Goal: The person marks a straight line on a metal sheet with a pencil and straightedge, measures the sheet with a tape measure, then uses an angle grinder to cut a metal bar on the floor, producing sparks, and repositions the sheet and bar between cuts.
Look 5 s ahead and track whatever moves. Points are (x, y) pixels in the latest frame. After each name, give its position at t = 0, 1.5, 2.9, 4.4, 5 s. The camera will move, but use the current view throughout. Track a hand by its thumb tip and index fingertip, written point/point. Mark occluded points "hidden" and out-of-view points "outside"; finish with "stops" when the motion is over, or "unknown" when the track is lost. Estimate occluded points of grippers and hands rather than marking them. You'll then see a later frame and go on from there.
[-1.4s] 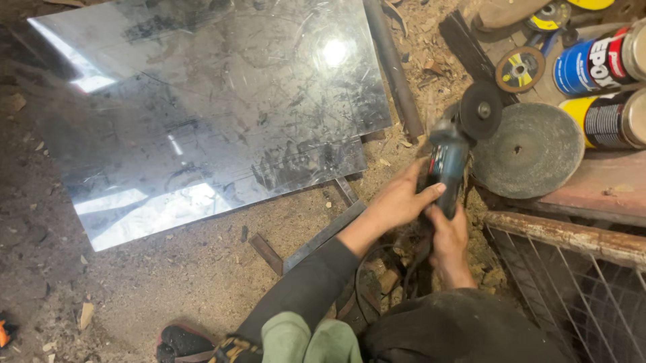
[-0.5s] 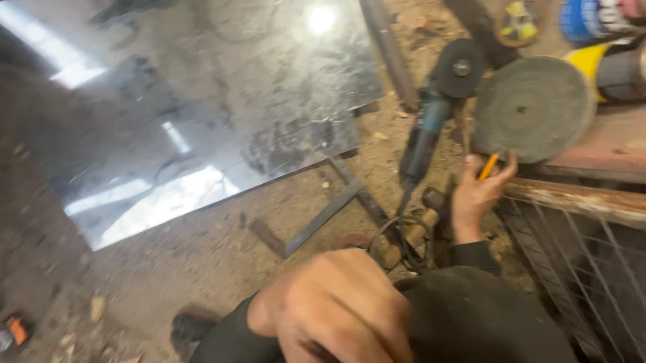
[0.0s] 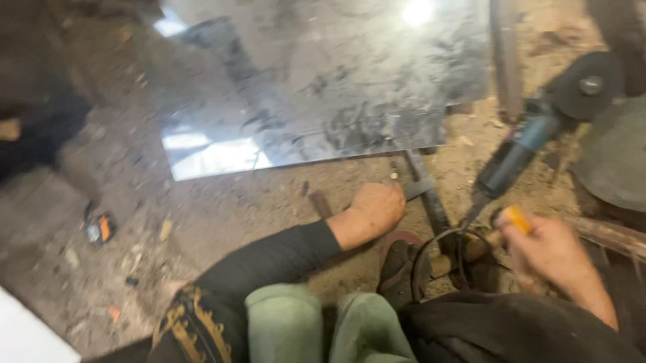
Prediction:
yellow pencil: (516, 220) (448, 195) stops
steel try square: (404, 194) (436, 171) stops
left hand: (407, 212)/(398, 204) (428, 163)/(433, 129) stops
right hand: (499, 225)/(506, 234) (439, 192)/(440, 191) (438, 193)/(440, 197) (438, 191)/(440, 193) (438, 190)/(441, 191)

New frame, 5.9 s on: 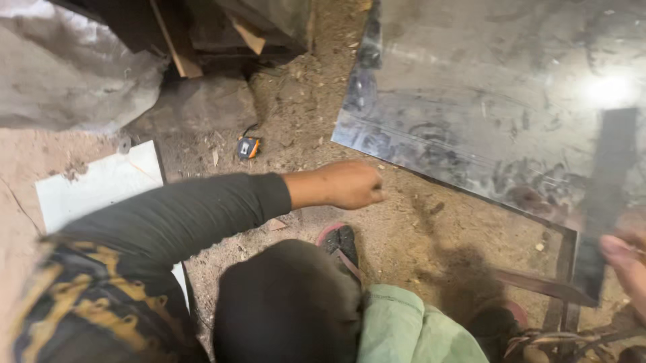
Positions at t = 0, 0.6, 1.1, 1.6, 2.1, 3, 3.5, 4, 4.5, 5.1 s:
yellow pencil: (493, 234) (434, 198) (460, 191) (464, 197) stops
steel try square: (601, 207) (359, 164) (358, 164) (358, 169) (354, 175) stops
left hand: (390, 202)/(373, 199) (353, 173)/(359, 168) (356, 165)/(362, 165) (359, 167)/(362, 169) (356, 164)/(365, 163) (357, 167)/(365, 165) (357, 165)/(364, 163) (357, 165)/(364, 165) (355, 170)/(364, 161) (354, 168)/(364, 159)
right hand: (565, 239)/(575, 254) (421, 194)/(408, 202) (454, 172)/(444, 179) (460, 181)/(449, 185) stops

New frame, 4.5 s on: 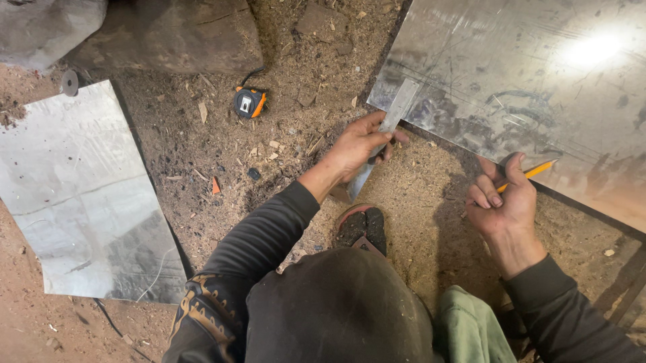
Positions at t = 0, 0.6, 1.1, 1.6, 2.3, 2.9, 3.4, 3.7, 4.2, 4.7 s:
yellow pencil: (527, 175) (529, 175) (528, 176) (526, 176) (526, 173) (525, 173) (523, 172) (519, 183) (541, 141) (501, 73)
right hand: (524, 155)/(506, 161) (526, 154)/(507, 161) (524, 154)/(513, 161) (525, 155)/(509, 163) (523, 152)/(508, 163) (523, 153)/(508, 163) (521, 151)/(506, 162) (515, 163)/(487, 165) (544, 116)/(488, 127) (456, 79)/(455, 78)

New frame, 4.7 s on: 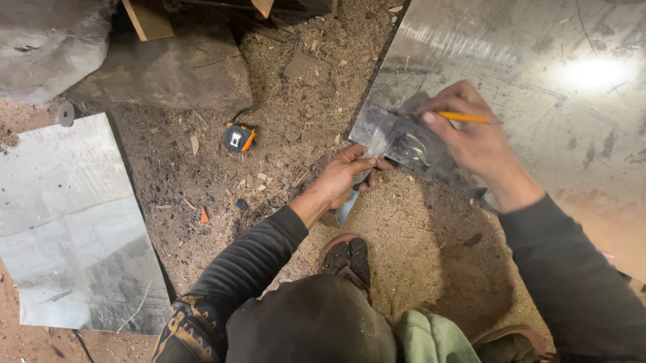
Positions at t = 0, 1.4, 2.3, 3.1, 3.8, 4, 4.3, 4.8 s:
yellow pencil: (462, 118) (498, 162) (500, 253) hidden hidden outside outside outside
steel try square: (365, 169) (341, 159) (204, 159) (209, 152) stops
large shiny notched metal sheet: (530, 106) (530, 106) (530, 106) outside outside outside (597, 150) (552, 137)
left hand: (372, 160)/(379, 158) (336, 158)/(341, 144) (254, 108)/(217, 79) outside (626, 105)/(602, 108) (504, 143)/(488, 143) (420, 146)/(416, 153) (420, 153)/(401, 155)
right hand: (425, 122)/(424, 120) (505, 140)/(488, 164) (484, 209)/(486, 230) outside outside outside outside outside

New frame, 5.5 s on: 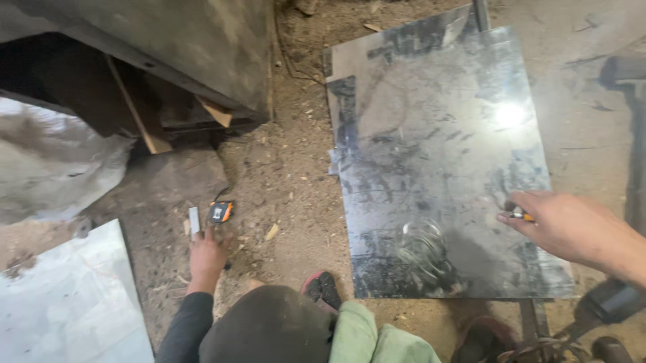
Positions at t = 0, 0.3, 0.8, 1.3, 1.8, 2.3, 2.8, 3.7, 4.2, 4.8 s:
yellow pencil: (524, 216) (525, 227) (518, 225) (532, 149) (547, 139) (479, 124) (454, 130) (478, 111) (490, 102) (463, 73)
black and orange tape measure: (220, 212) (220, 212) (217, 192) (489, 164) (492, 140) (437, 137) (409, 140) (432, 126) (477, 101) (449, 69)
left hand: (231, 237)/(211, 226) (224, 219)/(189, 205) (227, 187)/(208, 182) (508, 179)/(474, 143) (508, 156)/(491, 136) (438, 129)/(443, 118) (407, 151)/(417, 129) (400, 107)/(410, 107) (349, 99)/(357, 101) (326, 94)/(328, 94)
right hand: (508, 221)/(516, 203) (502, 232)/(515, 227) (500, 231)/(512, 226) (505, 146)/(493, 142) (512, 145)/(512, 145) (452, 120)/(453, 121) (432, 132)/(447, 132) (420, 122)/(414, 119) (472, 106)/(484, 108) (452, 77)/(458, 76)

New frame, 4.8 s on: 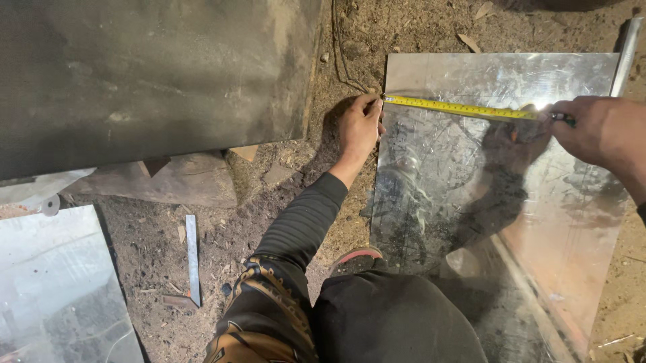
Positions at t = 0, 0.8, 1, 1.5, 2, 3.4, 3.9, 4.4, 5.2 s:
yellow pencil: (563, 118) (581, 120) (579, 119) (541, 110) hidden outside outside outside outside
black and orange tape measure: (557, 121) (549, 121) (546, 121) (546, 117) (501, 199) (480, 126) (490, 134) (496, 133) (500, 129)
left hand: (381, 102)/(382, 99) (386, 102)/(384, 101) (386, 102)/(383, 102) (383, 102)/(382, 100) (481, 144)/(485, 132) (531, 113)/(507, 115) (551, 111)/(519, 112) (559, 110)/(526, 110) (554, 109)/(524, 108)
right hand: (548, 121)/(552, 116) (540, 116)/(544, 113) (539, 118)/(543, 113) (535, 118)/(540, 109) (506, 176)/(488, 175) outside (640, 111)/outside (637, 109)/outside outside/(643, 124)

